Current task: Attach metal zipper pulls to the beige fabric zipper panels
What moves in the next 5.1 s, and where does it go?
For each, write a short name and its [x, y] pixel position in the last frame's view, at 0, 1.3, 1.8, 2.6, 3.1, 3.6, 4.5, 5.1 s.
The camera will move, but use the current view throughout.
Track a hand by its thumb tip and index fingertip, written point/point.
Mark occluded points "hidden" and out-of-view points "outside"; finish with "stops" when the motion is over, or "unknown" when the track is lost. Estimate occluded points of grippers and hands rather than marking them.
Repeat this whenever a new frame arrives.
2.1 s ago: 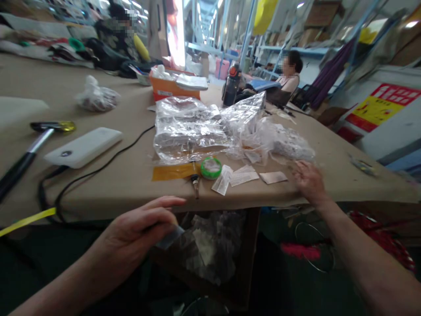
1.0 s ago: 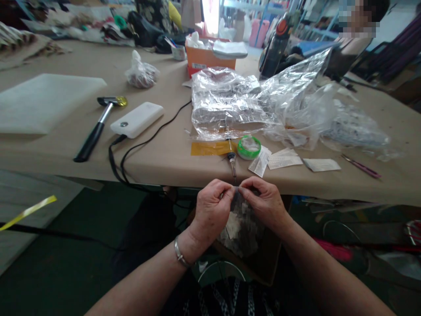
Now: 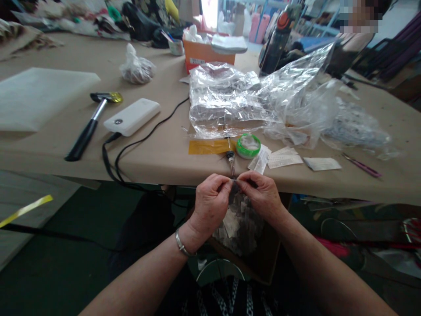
white fabric care labels: hidden [256, 205] [253, 212] [260, 215] [254, 217] [257, 219] [250, 219] [253, 231]
left hand: [230, 182]/[232, 188] [261, 194]/[263, 197] [259, 200]/[261, 202] [266, 203]/[266, 203] [261, 207]/[262, 206] [264, 208]/[266, 207] [253, 208]/[255, 207] [261, 217]/[266, 223]
right hand: [238, 182]/[237, 186] [266, 216]/[258, 213] [277, 179]/[271, 169] [267, 227]/[259, 224] [315, 182]/[313, 170] [274, 226]/[265, 225] [256, 234]/[247, 235] [262, 210]/[253, 198]

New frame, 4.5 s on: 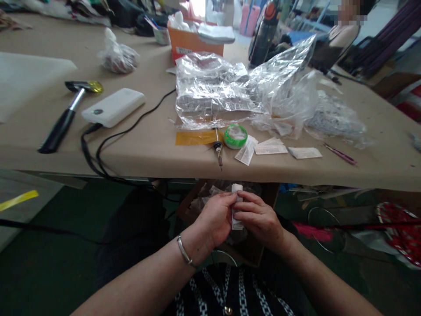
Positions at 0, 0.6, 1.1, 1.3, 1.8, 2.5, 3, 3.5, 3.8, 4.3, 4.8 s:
white fabric care labels: [236, 206] [238, 217] [236, 217] [236, 217] [234, 218] [237, 228] [232, 226] [224, 220] [221, 214] [222, 187] [221, 181]
left hand: [239, 195]/[241, 195] [246, 203]/[250, 208] [244, 205]/[247, 211] [244, 206]/[247, 211] [242, 205]/[245, 209] [249, 216]/[249, 228] [245, 212]/[244, 224] [235, 205]/[236, 215] [232, 201]/[232, 212] [220, 179]/[221, 182] [218, 174]/[220, 180]
right hand: [241, 219]/[233, 220] [246, 196]/[239, 186] [242, 202]/[235, 191] [242, 202]/[235, 191] [244, 198]/[239, 190] [248, 219]/[233, 210] [241, 212]/[231, 194] [235, 200]/[233, 195] [228, 195]/[230, 199] [224, 179]/[226, 183] [224, 174]/[224, 178]

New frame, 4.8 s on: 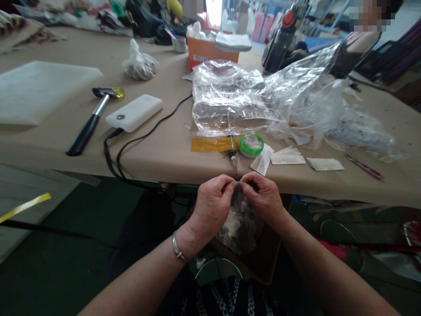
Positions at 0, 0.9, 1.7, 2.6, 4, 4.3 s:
white fabric care labels: hidden hidden [268, 160] [264, 163] [268, 217] [270, 221]
left hand: [235, 183]/[237, 190] [233, 194]/[236, 194] [261, 208]/[262, 215] [261, 211]/[261, 217] [275, 204]/[277, 202] [280, 207]/[281, 207]
right hand: [241, 184]/[241, 188] [257, 186]/[254, 183] [270, 168]/[265, 154] [272, 181]/[263, 176] [276, 224]/[270, 226] [275, 229]/[269, 231]

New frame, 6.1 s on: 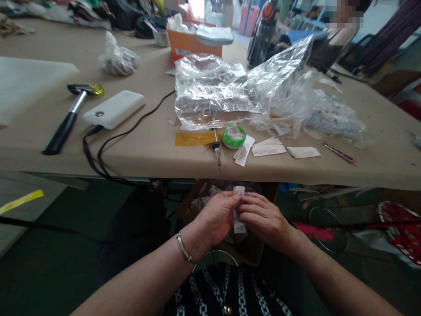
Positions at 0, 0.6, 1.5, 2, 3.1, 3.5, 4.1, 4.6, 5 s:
white fabric care labels: [239, 209] [239, 216] [233, 217] [224, 197] [219, 179] [220, 184] hidden hidden hidden
white fabric care labels: hidden hidden hidden hidden hidden hidden [244, 151] [239, 185] [239, 194]
left hand: [244, 195]/[246, 196] [248, 202]/[250, 207] [246, 201]/[246, 210] [233, 195]/[236, 202] [217, 173]/[219, 179] [217, 176]/[220, 183] [214, 187]/[217, 183] [246, 177]/[247, 181] [246, 186]/[248, 187]
right hand: [244, 221]/[237, 222] [247, 198]/[240, 189] [242, 196]/[241, 195] [226, 191]/[230, 193] [222, 173]/[224, 176] [222, 177]/[224, 180] [245, 168]/[240, 162] [246, 199]/[240, 197] [261, 167]/[258, 157]

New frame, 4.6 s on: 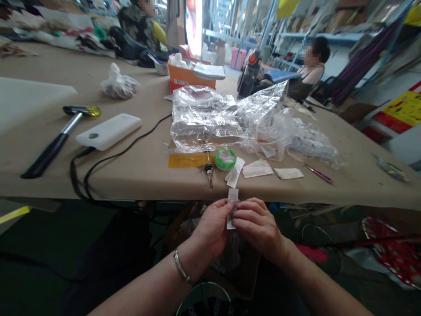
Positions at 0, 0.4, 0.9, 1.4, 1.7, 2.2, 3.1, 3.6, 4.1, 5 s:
white fabric care labels: [232, 208] [232, 217] [238, 217] [236, 220] [237, 222] [235, 223] [231, 228] [229, 228] [232, 232] [231, 249]
left hand: [238, 201]/[239, 204] [238, 208]/[240, 210] [243, 205]/[247, 205] [242, 210]/[245, 211] [242, 211]/[245, 214] [242, 211]/[242, 214] [235, 217]/[237, 219] [234, 217]/[235, 219] [236, 217]/[242, 220] [244, 237]/[242, 248]
right hand: [239, 223]/[233, 221] [252, 189]/[249, 178] [247, 223]/[240, 223] [274, 190]/[282, 173] [288, 191]/[285, 183] [241, 237]/[234, 237] [237, 244]/[229, 247] [234, 246]/[227, 245] [241, 215]/[244, 214] [236, 244]/[226, 233]

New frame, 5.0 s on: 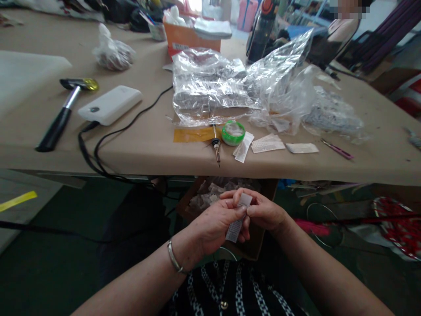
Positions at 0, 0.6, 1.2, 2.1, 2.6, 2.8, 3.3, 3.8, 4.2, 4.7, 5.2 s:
white fabric care labels: [239, 218] [228, 211] [222, 206] [219, 179] [220, 176] [218, 175] hidden hidden hidden hidden hidden
white fabric care label: hidden hidden hidden hidden hidden hidden [242, 146] [244, 155] [239, 184] [239, 191] [241, 193]
left hand: [251, 207]/[250, 217] [241, 203]/[241, 209] [233, 197]/[234, 203] [216, 171]/[218, 176] [216, 168]/[219, 173] [216, 166]/[218, 172] [211, 180]/[211, 175] [238, 178]/[240, 185] [249, 175]/[248, 178] [245, 180]/[248, 182] [246, 183]/[249, 186]
right hand: [243, 213]/[233, 203] [237, 202]/[231, 187] [230, 189]/[233, 193] [223, 172]/[223, 175] [223, 169]/[223, 172] [222, 167]/[222, 171] [242, 165]/[240, 157] [249, 173]/[243, 173] [253, 175]/[249, 164] [261, 162]/[257, 156] [261, 159]/[258, 156]

